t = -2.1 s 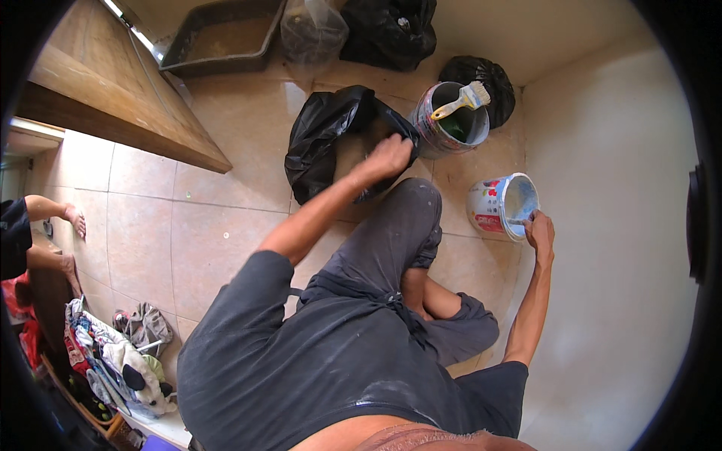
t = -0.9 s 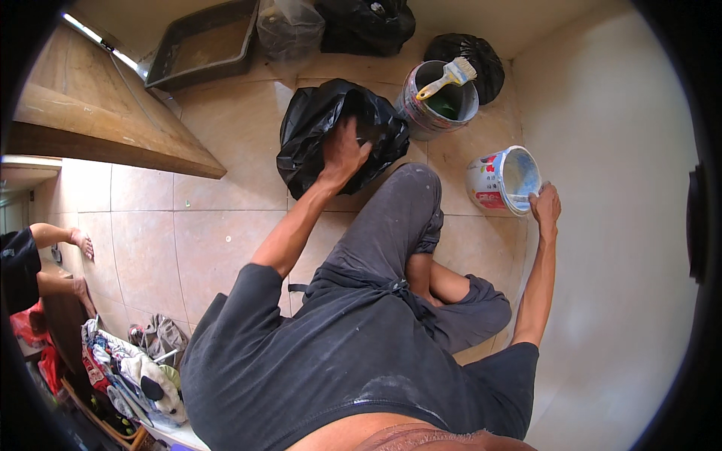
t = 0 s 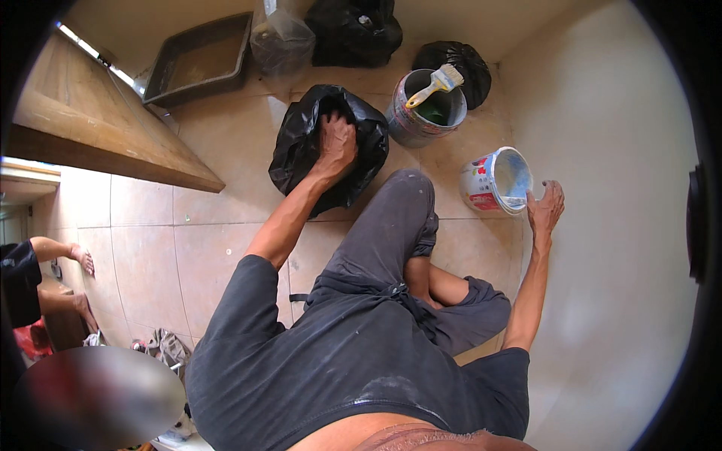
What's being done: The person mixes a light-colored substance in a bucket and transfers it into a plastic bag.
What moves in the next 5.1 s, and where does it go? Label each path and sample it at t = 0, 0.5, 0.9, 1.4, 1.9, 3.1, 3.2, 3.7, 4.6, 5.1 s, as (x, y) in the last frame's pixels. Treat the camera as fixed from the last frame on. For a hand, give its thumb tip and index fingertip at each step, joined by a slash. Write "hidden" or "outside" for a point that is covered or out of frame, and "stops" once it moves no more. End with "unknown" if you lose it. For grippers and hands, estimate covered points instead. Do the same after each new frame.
black plastic carrier bag: (327, 147) (299, 140) (307, 138) (301, 137) (328, 150) (325, 161) (325, 158) (338, 167) stops
clear plastic bag of cream paste: hidden hidden hidden hidden hidden (284, 140) (279, 138) (308, 148) (492, 227) (459, 237)
left hand: (350, 139)/(343, 133) (356, 134)/(362, 128) (337, 120)/(337, 111) (320, 122)/(318, 115) (302, 105)/(300, 101) (239, 114)/(247, 109) (216, 108)/(226, 106) (225, 79)/(240, 101) (520, 193)/(523, 205) (477, 216)/(482, 219)
right hand: (530, 191)/(544, 182) (535, 239)/(546, 235) (509, 259)/(518, 258) (505, 271)/(512, 269) (493, 252)/(497, 250) (357, 152)/(358, 146) (353, 157)/(355, 147) (386, 133)/(350, 121) (537, 238)/(521, 219) (492, 237)/(478, 227)

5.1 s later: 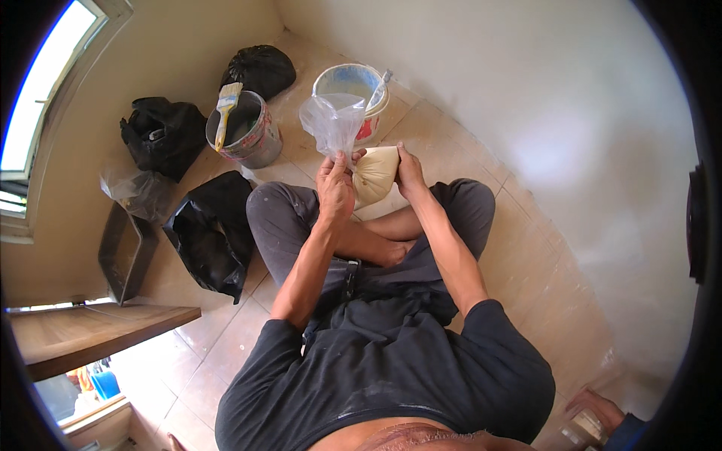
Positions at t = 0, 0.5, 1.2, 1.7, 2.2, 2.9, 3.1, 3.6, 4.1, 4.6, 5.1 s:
clear plastic bag of cream paste: (371, 175) (369, 190) (362, 192) (367, 191) (363, 183) (366, 187) (366, 188) (370, 191) (364, 190) stops
left hand: (339, 151)/(350, 147) (357, 151)/(362, 162) (361, 171)/(357, 164) (362, 172)/(366, 163) (354, 167)/(361, 161) (358, 172)/(360, 166) (358, 172)/(359, 167) (364, 175)/(364, 171) (362, 176)/(362, 168) (362, 176)/(362, 168) (361, 167)/(358, 162)
right hand: (400, 143)/(382, 149) (374, 169)/(378, 165) (372, 172)/(375, 169) (364, 169)/(358, 166) (359, 167)/(352, 166) (361, 174)/(355, 173) (360, 174)/(355, 173) (368, 174)/(363, 170) (374, 176)/(374, 172) (366, 177)/(371, 174) (366, 169)/(371, 168)

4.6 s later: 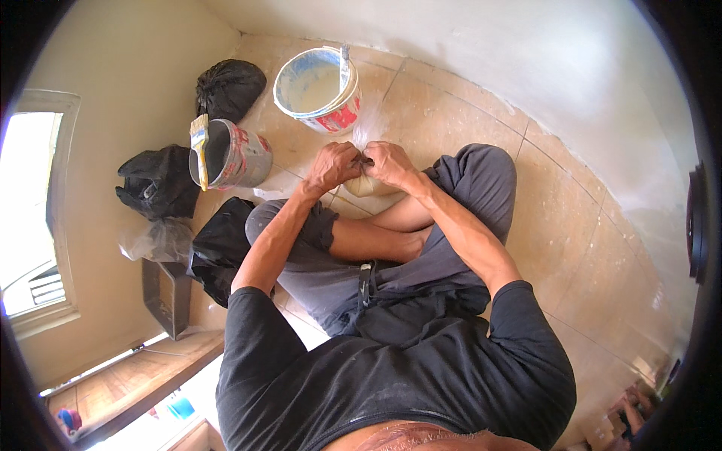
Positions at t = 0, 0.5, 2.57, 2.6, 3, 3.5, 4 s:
clear plastic bag of cream paste: (362, 184) (360, 183) (368, 159) (369, 158) (370, 161) (378, 164) (382, 169)
left hand: (360, 167)/(358, 159) (355, 159)/(351, 154) (341, 157)/(343, 154) (343, 157)/(345, 155) (377, 155)/(374, 138) (386, 153)/(388, 141) (395, 158)/(393, 144)
right hand: (365, 165)/(371, 160) (361, 159)/(366, 156) (397, 155)/(399, 153) (397, 153)/(400, 151) (384, 149)/(389, 145) (392, 153)/(394, 145) (396, 146)/(402, 144)

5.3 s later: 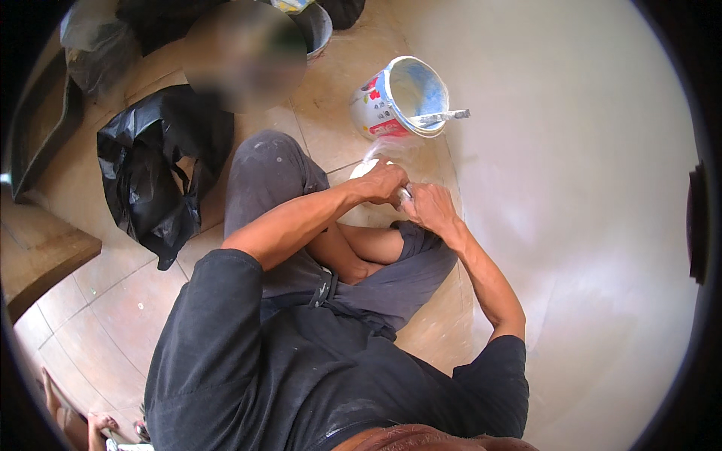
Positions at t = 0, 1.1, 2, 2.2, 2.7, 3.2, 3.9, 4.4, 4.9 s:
clear plastic bag of cream paste: (372, 178) (383, 201) (384, 202) (388, 201) (384, 203) stops
right hand: (410, 199)/(416, 200) (415, 207)/(422, 209) (430, 214)/(439, 221) (426, 207)/(435, 211) stops

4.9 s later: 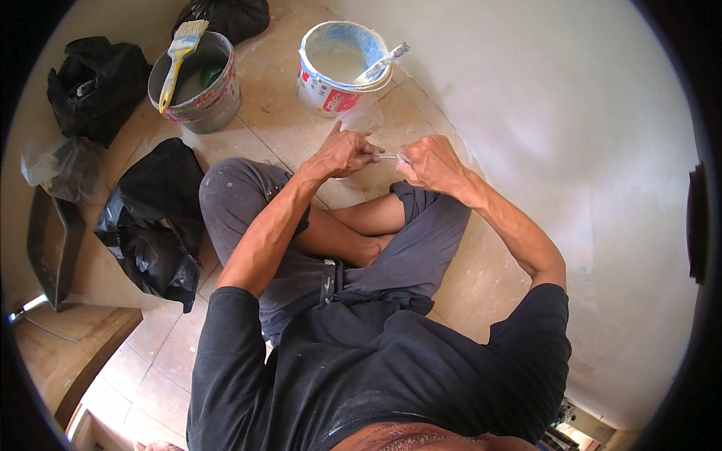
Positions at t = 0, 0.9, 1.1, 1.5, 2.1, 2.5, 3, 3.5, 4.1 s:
left hand: (374, 161)/(383, 152) (381, 152)/(380, 164) (379, 149)/(377, 162) (378, 152)/(379, 160) (384, 155)/(387, 163) (376, 147)/(375, 155) (378, 147)/(377, 154) (370, 142)/(366, 156) (370, 128)/(370, 146)
right hand: (403, 162)/(415, 162) (406, 148)/(414, 149) (403, 143)/(405, 140) (391, 145)/(392, 142) (397, 146)/(399, 149) (389, 136)/(395, 139) (410, 121)/(411, 125) (399, 131)/(407, 117) (348, 191)/(337, 128)

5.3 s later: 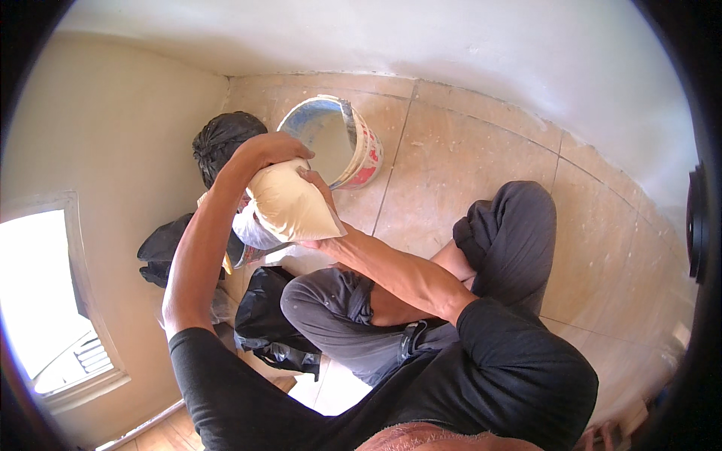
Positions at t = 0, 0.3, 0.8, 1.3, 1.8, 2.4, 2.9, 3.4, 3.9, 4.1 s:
clear plastic bag of cream paste: (291, 203) (290, 203) (287, 191) (282, 173) (282, 165) (279, 168) stops
left hand: (305, 159)/(310, 157) (309, 165)/(313, 160) (317, 139)/(296, 145) (291, 190)/(267, 148) (282, 174)/(262, 146) (283, 173)/(270, 148) (280, 172)/(275, 147) (274, 169)/(276, 148) stops
right hand: (306, 169)/(275, 174) (304, 167)/(270, 173) (302, 157)/(269, 160) (301, 146)/(269, 145) (306, 144)/(268, 142) (302, 147)/(270, 144) (300, 148)/(270, 143) (295, 153)/(271, 146) (290, 153)/(270, 146) (289, 154)/(269, 148)

